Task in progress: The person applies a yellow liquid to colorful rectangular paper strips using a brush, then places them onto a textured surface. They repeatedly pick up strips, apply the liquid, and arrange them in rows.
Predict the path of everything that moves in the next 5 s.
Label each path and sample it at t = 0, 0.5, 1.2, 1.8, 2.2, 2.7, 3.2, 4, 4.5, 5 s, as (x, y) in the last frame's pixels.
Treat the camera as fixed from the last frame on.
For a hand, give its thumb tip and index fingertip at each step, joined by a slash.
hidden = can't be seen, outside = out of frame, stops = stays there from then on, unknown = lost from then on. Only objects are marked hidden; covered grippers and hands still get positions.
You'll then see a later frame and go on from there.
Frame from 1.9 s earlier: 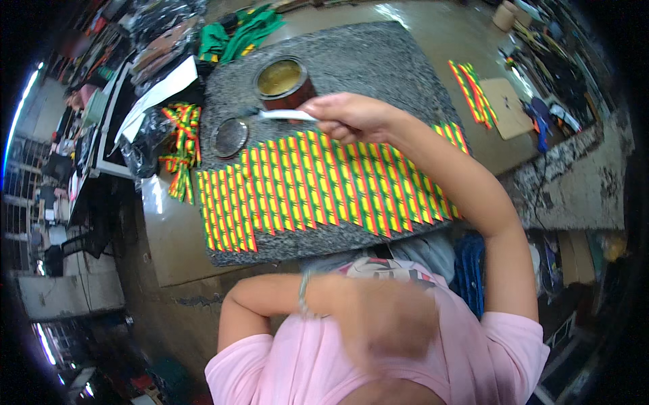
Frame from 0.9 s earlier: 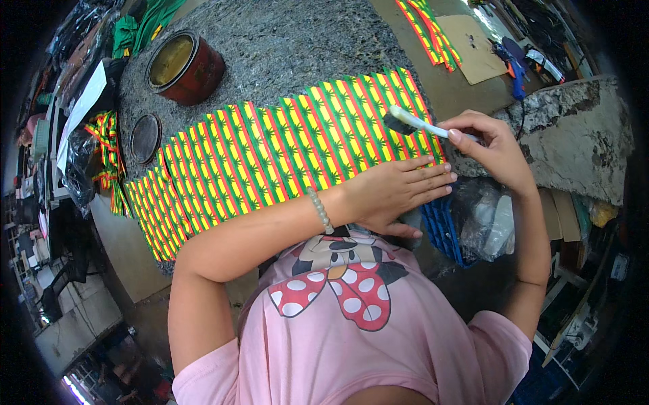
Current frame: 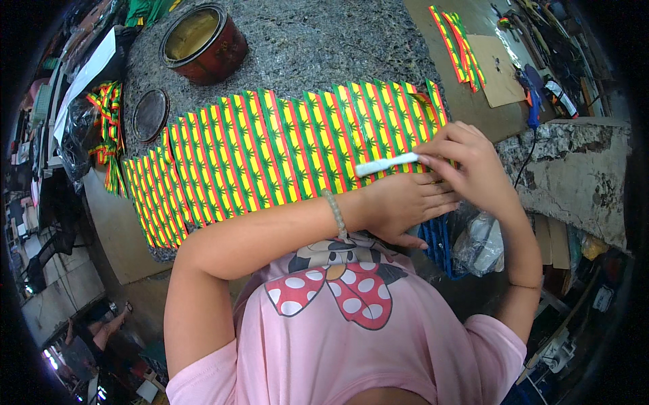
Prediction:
white toothbrush with dark bristles: (403, 160) (416, 112) (405, 126) (437, 130) (405, 48) (351, 49) (352, 57) (412, 131) (393, 46) (400, 85)
right hand: (428, 154)/(422, 144) (448, 129)/(435, 106) (435, 132)/(425, 117) (464, 141)/(455, 123) (420, 61)/(422, 51) (362, 89)/(372, 80) (368, 81)/(375, 72) (434, 129)/(424, 112) (424, 63)/(416, 49) (424, 90)/(416, 80)

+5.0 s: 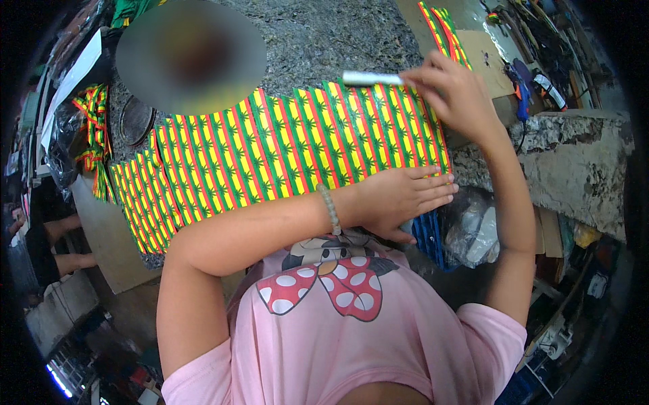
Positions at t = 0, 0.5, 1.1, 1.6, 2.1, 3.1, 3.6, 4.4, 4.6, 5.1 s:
white toothbrush with dark bristles: (390, 80) (371, 91) (187, 31) (211, 39) (449, 156) (430, 59) (438, 57) (372, 45) (372, 46) (367, 48)
right hand: (415, 85)/(407, 75) (395, 93)/(390, 85) (196, 17)/(200, 11) (234, 22)/(220, 51) (467, 162)/(459, 147) (455, 85)/(447, 63) (452, 77)/(438, 86) (389, 82)/(397, 77) (391, 86)/(395, 79) (385, 85)/(392, 78)

